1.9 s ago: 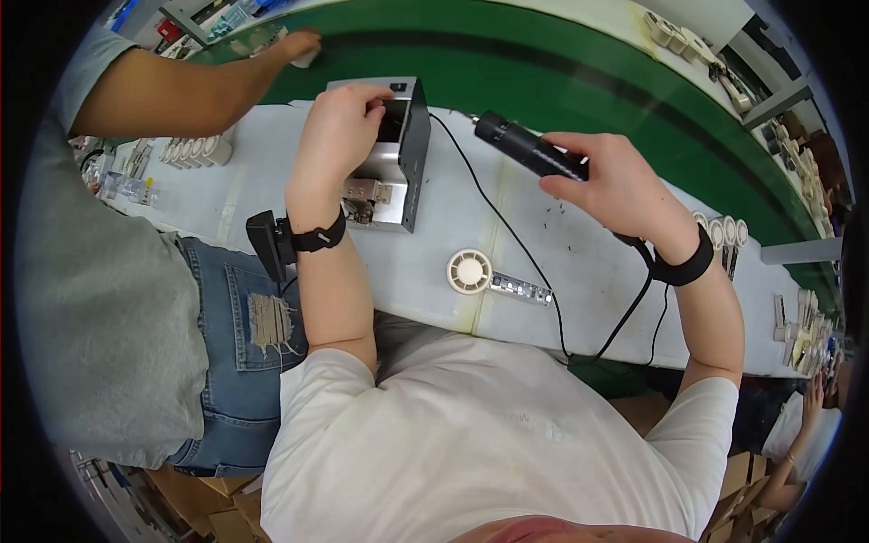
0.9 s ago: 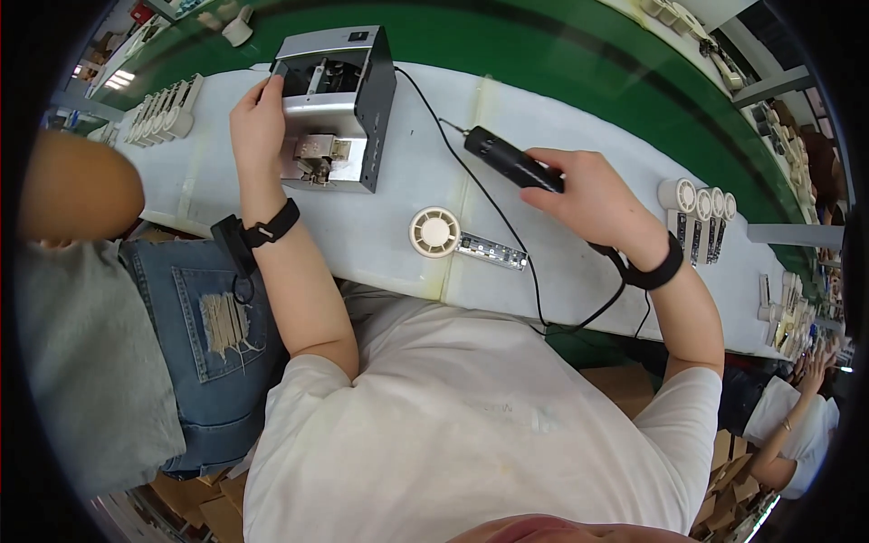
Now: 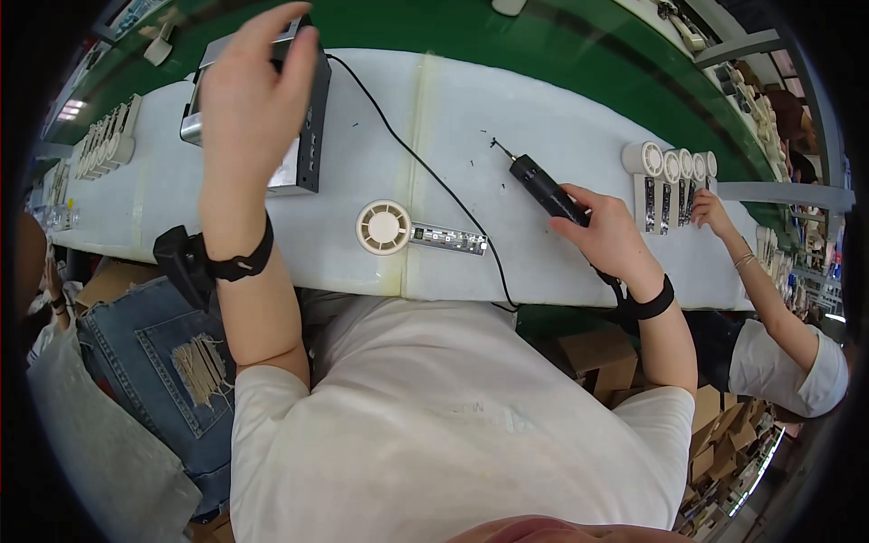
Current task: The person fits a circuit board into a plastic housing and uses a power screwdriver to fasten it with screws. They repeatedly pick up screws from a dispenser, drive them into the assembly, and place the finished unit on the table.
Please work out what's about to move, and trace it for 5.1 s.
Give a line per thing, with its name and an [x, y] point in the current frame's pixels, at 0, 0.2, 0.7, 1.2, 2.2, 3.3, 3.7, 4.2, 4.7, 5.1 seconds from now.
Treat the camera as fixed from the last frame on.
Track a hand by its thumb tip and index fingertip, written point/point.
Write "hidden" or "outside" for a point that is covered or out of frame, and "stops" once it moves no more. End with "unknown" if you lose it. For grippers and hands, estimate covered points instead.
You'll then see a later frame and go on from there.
black electric screwdriver: [547, 191] [548, 183] [482, 94] [538, 173] [418, 149] [555, 202] [561, 240] [573, 207] [546, 202] [512, 209]
left hand: [298, 35]/[284, 14] [377, 53]/[373, 19] [369, 59]/[372, 31] [256, 61]/[255, 55] [277, 41]/[275, 33] [448, 122]/[447, 117] [465, 134]/[456, 135] [479, 139]/[482, 142] [226, 31]/[231, 15] [234, 54]/[234, 41]
right hand: [559, 225]/[562, 190] [559, 221]/[562, 182] [516, 149]/[506, 89] [553, 202]/[553, 166] [446, 178]/[442, 150] [567, 239]/[568, 203] [572, 276]/[574, 239] [586, 247]/[587, 196] [558, 233]/[560, 195] [537, 243]/[529, 203]

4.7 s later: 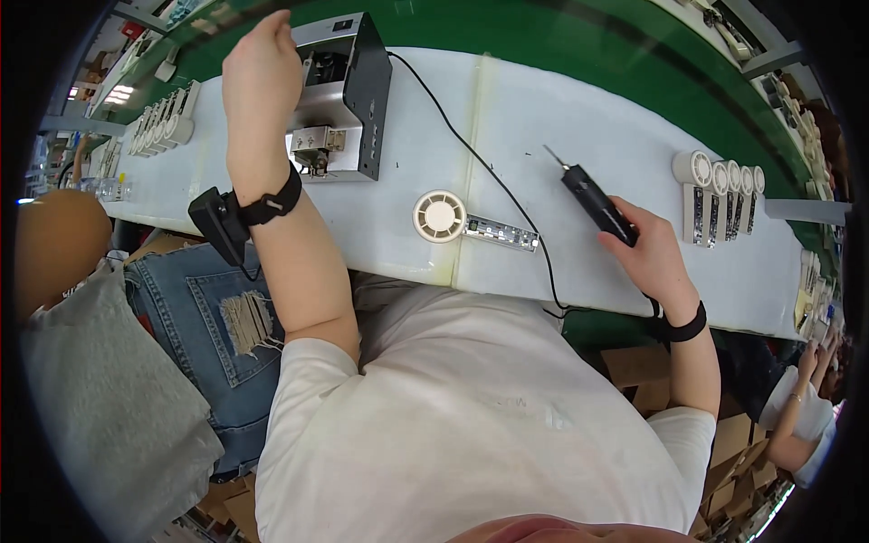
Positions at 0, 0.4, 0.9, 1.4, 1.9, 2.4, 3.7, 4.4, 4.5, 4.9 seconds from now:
black electric screwdriver: [597, 205] [566, 209] [483, 180] [510, 158] [507, 100] [618, 203] hidden [615, 204] stops
gray metal screw dispenser: [334, 100] [334, 100] [334, 100] [334, 100] [334, 100] [334, 100] [539, 67] [600, 127] stops
left hand: [295, 25]/[298, 11] [303, 46]/[302, 35] [292, 46]/[292, 35] [366, 77]/[362, 47] [380, 66]/[375, 46] [283, 61]/[281, 53] [492, 17]/[500, 33] unknown
right hand: [608, 236]/[611, 199] [587, 243]/[582, 205] [517, 211]/[505, 179] [538, 202]/[524, 159] [549, 155]/[533, 96] [622, 234]/[632, 203] [599, 51]/[588, 38] [612, 122]/[635, 100] [617, 154]/[633, 129] [598, 210]/[602, 190]

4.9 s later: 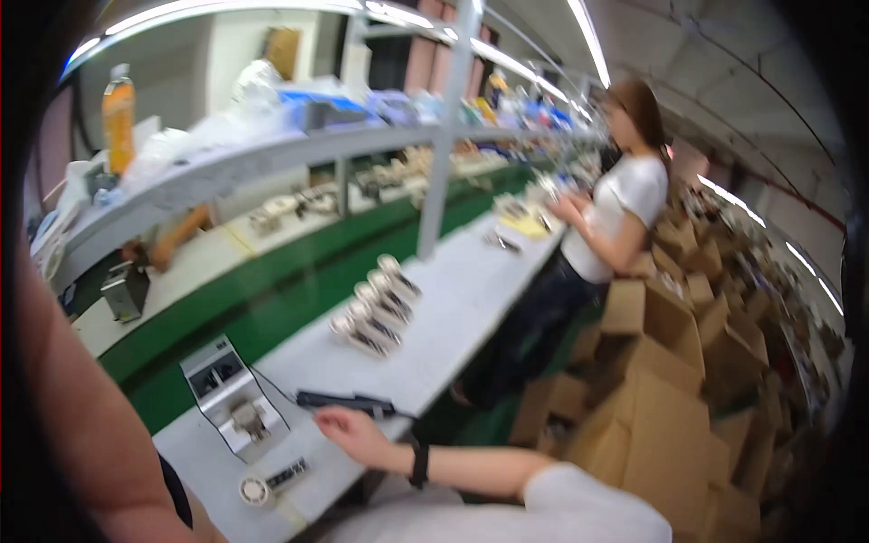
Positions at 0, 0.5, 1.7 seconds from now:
right hand: [321, 428]/[314, 417] [348, 449]/[340, 438] [303, 419]/[295, 396]

